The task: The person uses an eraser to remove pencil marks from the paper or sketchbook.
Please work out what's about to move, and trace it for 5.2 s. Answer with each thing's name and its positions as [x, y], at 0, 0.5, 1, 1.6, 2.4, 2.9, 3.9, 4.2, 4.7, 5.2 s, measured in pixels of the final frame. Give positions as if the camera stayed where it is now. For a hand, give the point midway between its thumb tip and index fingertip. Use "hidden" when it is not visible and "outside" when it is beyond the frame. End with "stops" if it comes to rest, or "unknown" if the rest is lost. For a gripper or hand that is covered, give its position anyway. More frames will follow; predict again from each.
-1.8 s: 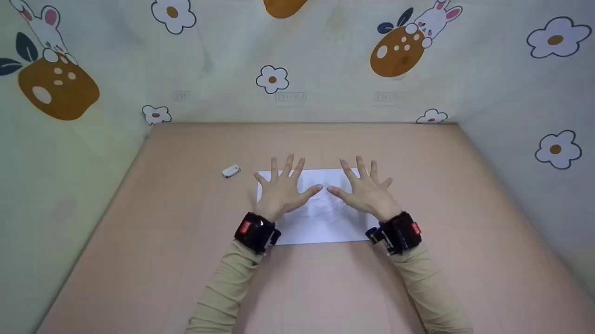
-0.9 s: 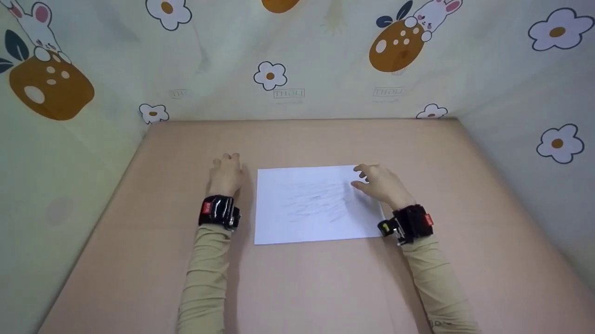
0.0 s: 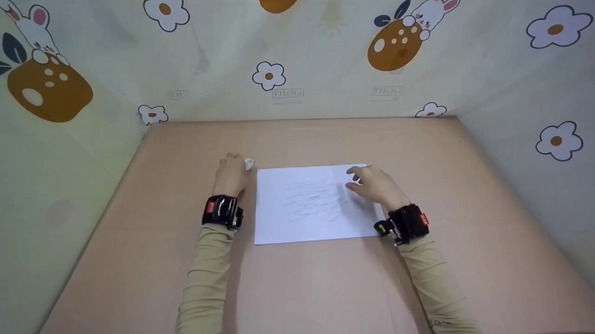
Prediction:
small white eraser: [248, 164] [312, 172] [328, 182] [342, 188] [348, 194] [352, 191] [347, 195] [337, 201] [334, 205] [324, 210]
left hand: [239, 171] [303, 176] [321, 185] [301, 203] [288, 212] [289, 212] unknown
right hand: [343, 182] [329, 178] [325, 186] [340, 191] [345, 199] [349, 198] [348, 199] [344, 204] [340, 207] [334, 211]

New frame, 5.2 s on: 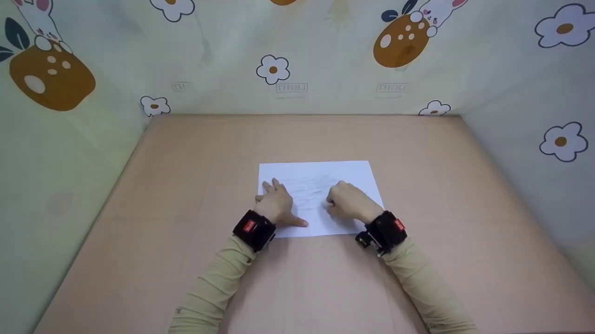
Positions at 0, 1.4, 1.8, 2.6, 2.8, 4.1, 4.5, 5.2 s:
small white eraser: [326, 205] [341, 196] [344, 197] [342, 200] [331, 206] [352, 195] stops
right hand: [336, 207] [343, 202] [344, 202] [345, 206] [337, 210] [351, 200] [353, 199] unknown

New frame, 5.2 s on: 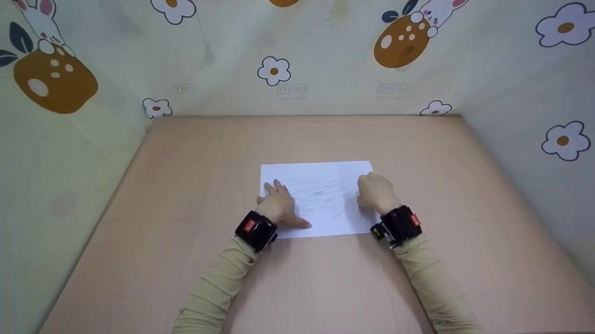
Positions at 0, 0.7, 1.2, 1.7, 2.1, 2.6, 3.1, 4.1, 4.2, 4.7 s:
small white eraser: [352, 198] [353, 199] [348, 197] [352, 194] [355, 194] [336, 205] [329, 210] hidden hidden hidden

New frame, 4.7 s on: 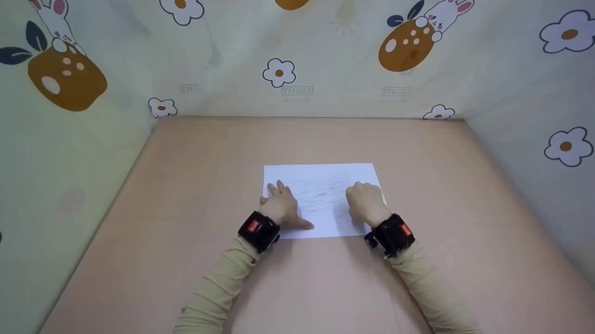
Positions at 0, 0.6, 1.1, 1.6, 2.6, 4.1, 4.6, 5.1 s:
right hand: [353, 207] [350, 209] [352, 207] [352, 206] [353, 210] [342, 218] stops

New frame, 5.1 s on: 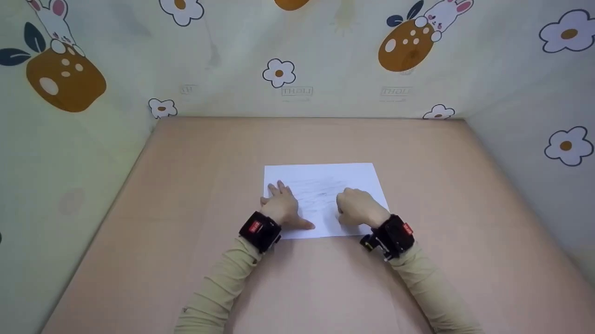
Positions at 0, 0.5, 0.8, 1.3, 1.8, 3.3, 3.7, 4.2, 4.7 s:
small white eraser: hidden hidden hidden hidden hidden [338, 201] [352, 194] [351, 194] [341, 199]
right hand: [345, 218] [344, 218] [352, 210] [350, 213] [347, 214] [339, 207] [351, 201] [349, 201] [341, 206]

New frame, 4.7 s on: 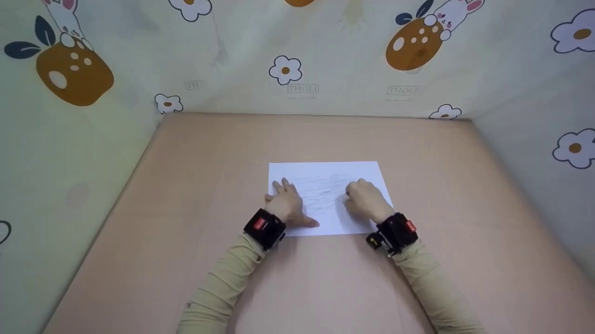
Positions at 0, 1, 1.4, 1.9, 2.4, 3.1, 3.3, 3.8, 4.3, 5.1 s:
small white eraser: [346, 198] [326, 206] [339, 198] [342, 195] [345, 195] [336, 200] [334, 201] [330, 203] [324, 206] [334, 199]
right hand: [346, 205] [331, 211] [340, 204] [341, 203] [343, 201] [336, 206] [334, 205] [334, 207] [328, 210] [334, 207]

